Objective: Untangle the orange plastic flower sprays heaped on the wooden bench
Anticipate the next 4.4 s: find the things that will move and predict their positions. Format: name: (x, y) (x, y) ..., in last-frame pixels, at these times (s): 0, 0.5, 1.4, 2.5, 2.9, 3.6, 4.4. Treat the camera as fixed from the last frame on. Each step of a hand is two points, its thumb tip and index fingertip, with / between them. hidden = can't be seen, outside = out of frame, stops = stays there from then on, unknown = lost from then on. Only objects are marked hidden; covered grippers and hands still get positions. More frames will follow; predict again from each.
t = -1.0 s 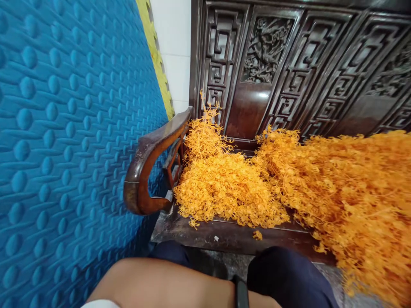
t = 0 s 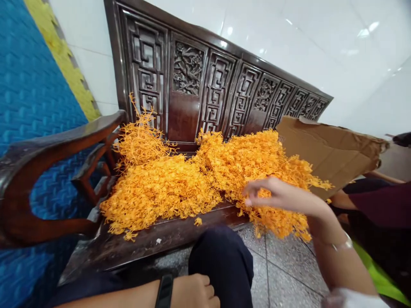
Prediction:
right hand: (245, 206)/(243, 205) (212, 147)/(221, 138) (228, 134)/(227, 135) (249, 126)/(249, 124) (247, 125)/(247, 122) (259, 156)/(259, 158) (271, 148)/(277, 146)

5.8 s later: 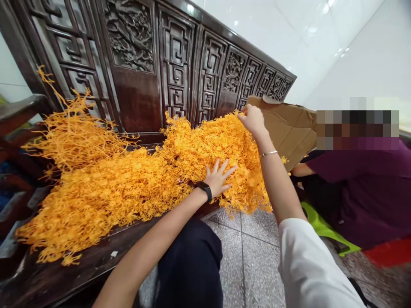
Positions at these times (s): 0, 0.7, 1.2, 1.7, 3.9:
left hand: (234, 185)/(237, 166) (228, 188)/(231, 171) (227, 190)/(229, 173) (225, 190)/(228, 174) outside/(56, 195)
right hand: (237, 120)/(241, 116) (216, 129)/(221, 121) (213, 112)/(213, 115) (215, 111)/(220, 115) unknown

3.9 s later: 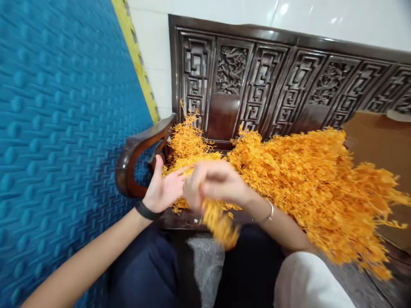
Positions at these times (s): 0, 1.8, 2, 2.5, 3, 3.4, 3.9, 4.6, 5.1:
orange plastic flower spray: hidden (175, 222) (196, 221) (172, 233) (177, 243) (196, 237) (192, 224) (185, 226) (185, 231)

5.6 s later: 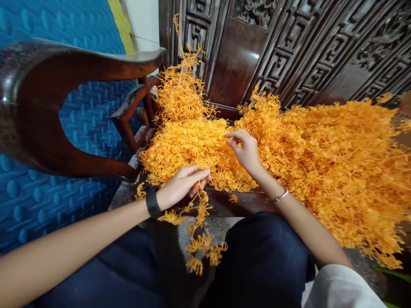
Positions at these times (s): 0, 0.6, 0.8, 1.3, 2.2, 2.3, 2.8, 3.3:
orange plastic flower spray: (196, 222) (190, 219) (184, 219) (189, 230) (171, 224) (170, 238) (197, 224) (199, 205)
left hand: (210, 169)/(209, 180) (210, 167)/(206, 180) (209, 161)/(204, 173) (209, 175)/(204, 190) (203, 166)/(193, 181) (205, 176)/(194, 192) (207, 171)/(207, 184) (206, 170)/(207, 179)
right hand: (229, 141)/(223, 139) (211, 155)/(215, 156) (216, 145)/(219, 148) (233, 141)/(233, 138) (221, 143)/(223, 146) (240, 135)/(240, 138) (226, 147)/(219, 143) (226, 149)/(220, 150)

